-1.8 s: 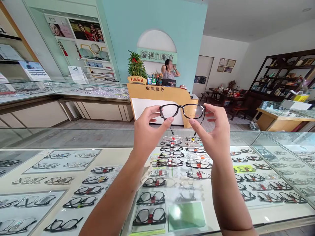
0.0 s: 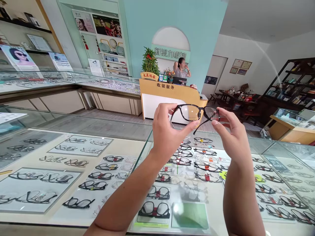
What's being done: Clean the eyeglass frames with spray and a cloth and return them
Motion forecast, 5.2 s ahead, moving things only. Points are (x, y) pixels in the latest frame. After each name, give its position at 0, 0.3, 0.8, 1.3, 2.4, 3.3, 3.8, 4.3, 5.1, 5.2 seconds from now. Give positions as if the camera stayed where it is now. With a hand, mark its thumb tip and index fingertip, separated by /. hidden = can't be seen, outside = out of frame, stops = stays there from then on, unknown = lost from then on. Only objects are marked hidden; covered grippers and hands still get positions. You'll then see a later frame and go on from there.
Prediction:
black thick-rimmed eyeglasses: (200, 113) (200, 114) (202, 114) (196, 109) (199, 108) (191, 135) (185, 145) (184, 147) (185, 152) (186, 152)
left hand: (196, 121)/(178, 108) (199, 122)/(180, 109) (200, 123)/(182, 109) (186, 113)/(175, 103) (191, 117)/(175, 99) (183, 140)/(172, 123) (179, 152)/(170, 135) (180, 151)/(170, 135) (185, 159)/(181, 142) (185, 159)/(182, 142)
right hand: (212, 121)/(214, 108) (212, 121)/(213, 108) (213, 122)/(214, 108) (212, 121)/(219, 107) (213, 121)/(223, 102) (215, 133)/(210, 131) (202, 144)/(197, 140) (200, 146)/(194, 143) (192, 155)/(191, 156) (192, 155)/(190, 156)

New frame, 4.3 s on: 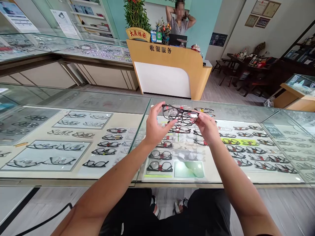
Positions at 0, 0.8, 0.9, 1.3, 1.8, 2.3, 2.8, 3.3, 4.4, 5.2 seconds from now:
black thick-rimmed eyeglasses: (180, 115) (182, 120) (182, 120) (184, 124) (184, 114) (181, 113) (185, 127) (181, 138) stops
left hand: (176, 120)/(164, 103) (182, 127)/(178, 110) (182, 128)/(178, 110) (183, 130)/(179, 110) (178, 124)/(175, 119) (182, 125)/(181, 122) (179, 127)/(180, 127) (180, 137)/(178, 140) (180, 126)/(182, 126) (179, 124)/(178, 121)
right hand: (198, 114)/(192, 112) (189, 123)/(188, 124) (189, 123)/(187, 125) (188, 125)/(186, 126) (189, 119)/(189, 120) (184, 124)/(181, 122) (213, 107)/(218, 124) (210, 106)/(212, 124) (209, 108)/(211, 124) (182, 123)/(184, 125)

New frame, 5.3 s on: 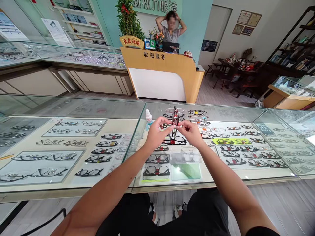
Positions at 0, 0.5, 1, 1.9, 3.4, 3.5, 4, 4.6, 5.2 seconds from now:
thin reddish-brown eyeglasses: (175, 121) (174, 121) (171, 122) (178, 124) (169, 119) (170, 120) (164, 117) (169, 120) (178, 121)
left hand: (173, 126)/(169, 124) (172, 125)/(167, 124) (169, 122)/(164, 122) (175, 128)/(170, 127) (169, 120)/(160, 123) (170, 121)/(161, 124) (165, 118)/(157, 120) (168, 118)/(162, 121) (175, 128)/(169, 111)
right hand: (176, 127)/(177, 128) (175, 127)/(177, 129) (183, 122)/(183, 124) (178, 125)/(182, 119) (167, 136)/(170, 120) (167, 135)/(170, 119) (170, 132)/(171, 129) (175, 131)/(171, 130) (194, 121)/(191, 119)

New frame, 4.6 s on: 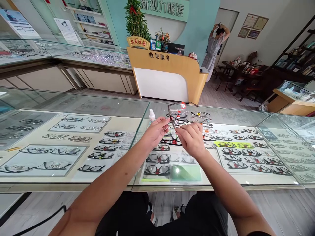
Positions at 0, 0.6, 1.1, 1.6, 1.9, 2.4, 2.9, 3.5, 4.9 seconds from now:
thin reddish-brown eyeglasses: (173, 121) (181, 122) (184, 120) (185, 134) (186, 137) (187, 124) (193, 118) (180, 125) (187, 118)
small white spray bottle with blue label: (152, 117) (152, 117) (152, 117) (152, 117) (152, 117) (151, 116) (158, 116) (158, 123) (149, 114)
left hand: (171, 118)/(165, 121) (178, 128)/(173, 111) (178, 129)/(173, 116) (178, 136)/(180, 122) (179, 137)/(183, 124) (157, 119)/(154, 111) (164, 115)/(163, 113) (157, 110)/(160, 130) (154, 117)/(152, 115)
right hand: (178, 131)/(174, 130) (198, 123)/(195, 120) (202, 118)/(199, 117) (191, 126)/(187, 130) (185, 135)/(185, 140) (187, 124)/(186, 127) (192, 118)/(188, 121) (179, 129)/(175, 128) (189, 121)/(187, 119)

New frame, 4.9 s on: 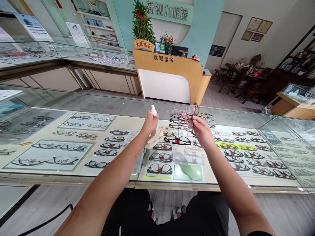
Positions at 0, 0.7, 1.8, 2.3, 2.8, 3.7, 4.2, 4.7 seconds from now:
cream cleaning cloth: (155, 138) (155, 138) (156, 130) hidden hidden (173, 127) stops
left hand: (158, 117)/(156, 114) (158, 119)/(154, 112) (160, 129)/(159, 125) unknown

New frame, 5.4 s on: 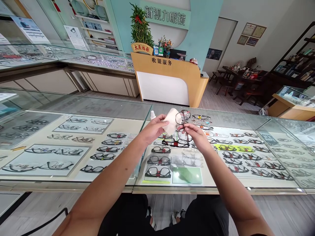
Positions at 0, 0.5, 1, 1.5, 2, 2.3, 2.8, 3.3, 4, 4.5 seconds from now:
thin reddish-brown eyeglasses: (182, 127) (178, 129) (178, 130) (178, 130) (177, 130) (177, 130) (177, 131) stops
cream cleaning cloth: (171, 122) (173, 122) (172, 125) (171, 128) stops
left hand: (170, 121)/(167, 121) (174, 122)/(171, 118) (177, 122)/(174, 120) (176, 121)/(175, 124) (176, 122)/(173, 122) (175, 121)/(173, 125) (176, 121)/(175, 126) (179, 129)/(178, 126) (175, 124)/(174, 126) (180, 126)/(176, 127)
right hand: (184, 128)/(181, 128) (180, 131)/(178, 132) (179, 133)/(177, 133) (180, 133)/(177, 134) (180, 133)/(177, 135) (179, 134)/(177, 136) (179, 135)/(177, 134) (181, 133)/(179, 135) (181, 133)/(179, 136) (179, 134)/(177, 138)

